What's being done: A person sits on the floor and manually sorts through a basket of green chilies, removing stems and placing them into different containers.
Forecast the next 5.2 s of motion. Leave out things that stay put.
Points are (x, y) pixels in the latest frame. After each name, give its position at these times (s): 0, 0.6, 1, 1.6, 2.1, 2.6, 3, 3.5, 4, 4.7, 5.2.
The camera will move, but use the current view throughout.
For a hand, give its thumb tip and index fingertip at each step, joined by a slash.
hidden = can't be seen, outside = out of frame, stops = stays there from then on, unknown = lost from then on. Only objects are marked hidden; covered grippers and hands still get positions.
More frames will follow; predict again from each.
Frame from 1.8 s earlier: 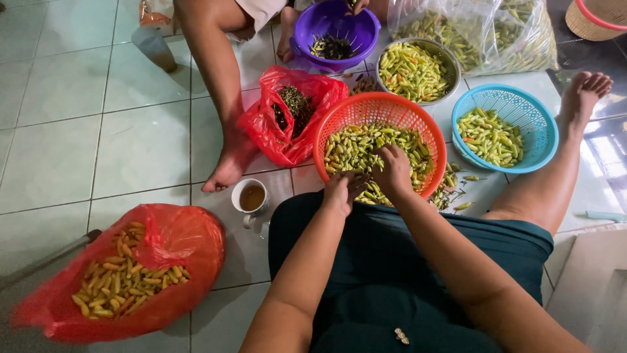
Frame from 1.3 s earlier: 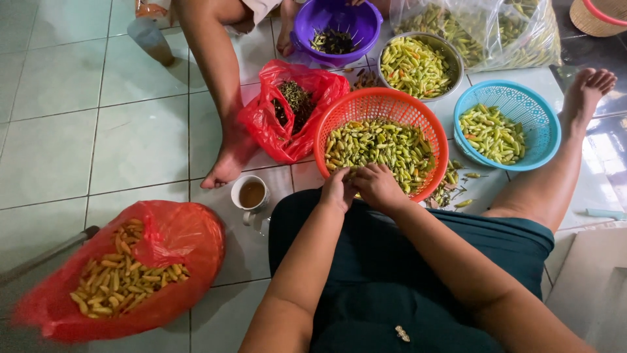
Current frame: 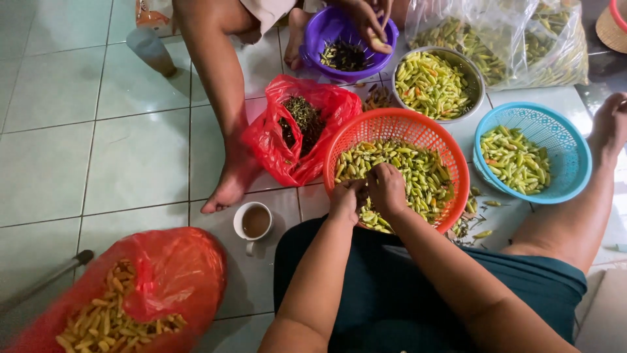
handful of green chilies: (359, 190) (336, 181) (344, 179) (325, 179) (347, 187) (334, 173) (333, 178) (353, 187) (341, 180) (330, 180) (340, 177)
left hand: (366, 180)/(363, 183) (319, 169)/(336, 163) (323, 167)/(342, 163) (307, 169)/(323, 165) (352, 168)/(349, 172) (328, 165)/(329, 167) (327, 164)/(329, 166) (362, 175)/(359, 173) (339, 164)/(339, 163) (321, 165)/(319, 159) (325, 163)/(336, 161)
right hand: (372, 172)/(376, 173) (368, 181)/(369, 174) (360, 167)/(360, 158) (354, 171)/(355, 166) (359, 167)/(366, 172) (357, 175)/(357, 167) (359, 175)/(361, 175) (364, 169)/(366, 169) (378, 173)/(377, 168) (346, 192)/(353, 188) (358, 173)/(359, 164)

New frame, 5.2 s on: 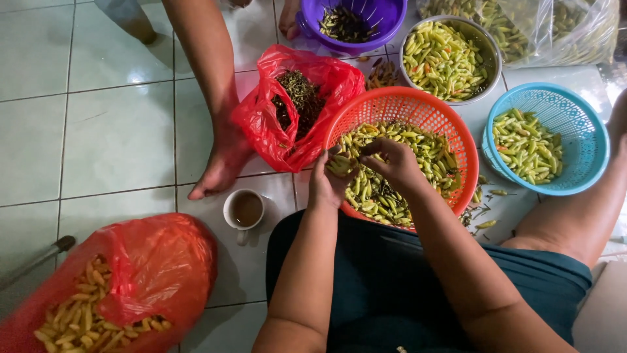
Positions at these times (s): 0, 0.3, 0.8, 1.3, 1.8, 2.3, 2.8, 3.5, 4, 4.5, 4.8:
handful of green chilies: (340, 165) (328, 168) (347, 174) (350, 178) (336, 172) (353, 179) (348, 170) (342, 173) (364, 186) (362, 184) (337, 168)
left hand: (324, 150)/(335, 147) (322, 151)/(322, 154) (348, 157)/(347, 154) (361, 163)/(356, 165) (335, 155)/(335, 158) (359, 160)/(358, 159) (365, 165)/(360, 165) (341, 158)/(340, 156) (376, 176)/(373, 176) (364, 164)/(367, 169) (327, 150)/(339, 145)
right hand: (360, 161)/(362, 152) (345, 173)/(354, 166) (369, 164)/(370, 156) (370, 160)/(374, 165) (368, 174)/(363, 168) (380, 168)/(379, 167) (371, 171)/(374, 175) (377, 183)/(378, 177) (385, 172)/(391, 179) (384, 157)/(393, 160) (350, 153)/(346, 145)

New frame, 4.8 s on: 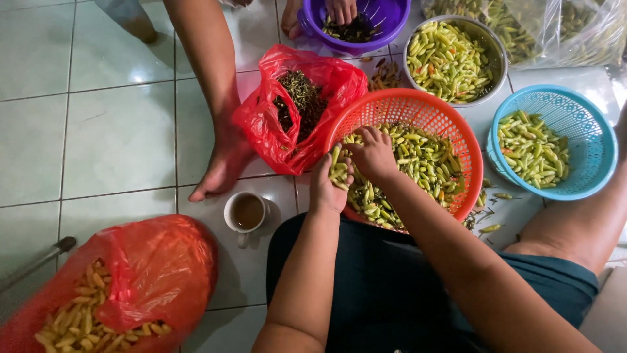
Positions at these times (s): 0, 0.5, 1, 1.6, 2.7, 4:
handful of green chilies: (339, 171) (339, 170) (361, 192) (353, 177) (367, 183) (357, 177)
left hand: (330, 152)/(341, 147) (332, 153)/(337, 149) (370, 170)/(369, 169) (355, 162)/(354, 155) (380, 183)/(374, 174) (368, 170)/(369, 157)
right hand: (353, 155)/(348, 146) (361, 152)/(364, 147) (384, 171)/(386, 170) (386, 168)/(385, 156) (390, 180)/(388, 177) (380, 188)/(388, 186)

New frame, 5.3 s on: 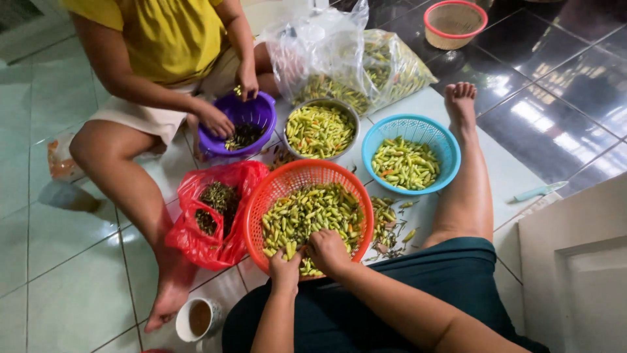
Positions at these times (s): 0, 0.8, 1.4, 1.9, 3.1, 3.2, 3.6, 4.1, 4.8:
left hand: (302, 247)/(296, 244) (349, 140)/(354, 154) (247, 245)/(245, 246) (266, 254)/(256, 240) (275, 249)/(264, 237) (277, 250)/(267, 239) (262, 241)/(251, 241) (276, 241)/(273, 235) (335, 248)/(334, 243)
right hand: (307, 245)/(314, 246) (338, 213)/(342, 208) (355, 205)/(363, 194) (359, 205)/(363, 200) (365, 202)/(368, 197) (365, 203)/(370, 196) (324, 216)/(325, 207) (327, 219)/(317, 204) (338, 232)/(344, 233)

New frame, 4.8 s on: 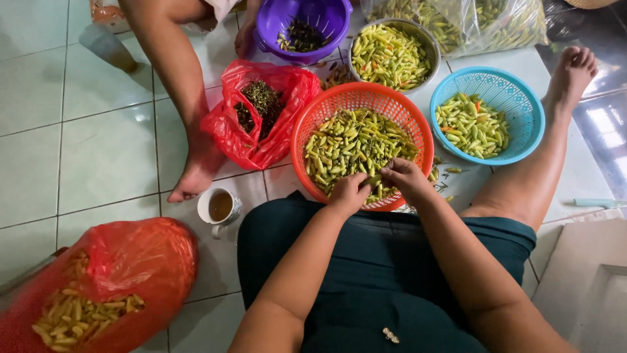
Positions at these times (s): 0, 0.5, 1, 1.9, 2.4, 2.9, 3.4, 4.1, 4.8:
handful of green chilies: (366, 183) (364, 186) (344, 172) (337, 172) (338, 172) (355, 183) (355, 183) (340, 180) (347, 185)
left hand: (371, 186)/(370, 180) (371, 182)/(365, 187) (349, 167)/(350, 165) (343, 164)/(343, 166) (346, 167)/(345, 167) (367, 183)/(363, 177) (367, 180)/(367, 178) (344, 164)/(343, 169) (360, 174)/(356, 178)
right hand: (380, 170)/(386, 173) (372, 170)/(382, 176) (370, 175)/(378, 166) (370, 184)/(360, 177) (373, 188)/(369, 181) (367, 178)/(371, 179) (367, 172)/(373, 173) (370, 185)/(367, 179) (366, 179)/(368, 177)

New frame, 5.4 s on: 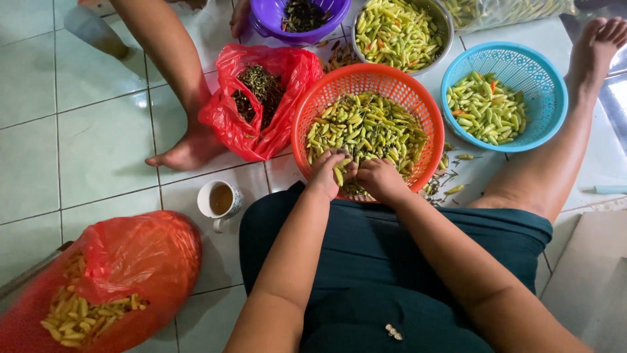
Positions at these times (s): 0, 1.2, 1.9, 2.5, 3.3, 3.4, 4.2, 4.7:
handful of green chilies: (340, 172) (355, 176) (347, 166) (351, 172) (348, 166) (347, 173) (357, 176) (356, 180)
left hand: (345, 157)/(344, 154) (365, 165)/(366, 167) (352, 160)/(352, 154) (362, 163)/(360, 160) (358, 159)/(356, 157) (353, 157)/(351, 155) (372, 169)/(367, 166) (366, 165)/(362, 166)
right hand: (358, 180)/(359, 179) (372, 154)/(376, 155) (374, 160)/(374, 154) (373, 158)/(372, 160) (388, 159)/(391, 153) (391, 174)/(387, 164) (380, 161)/(387, 160) (397, 144)/(403, 145)

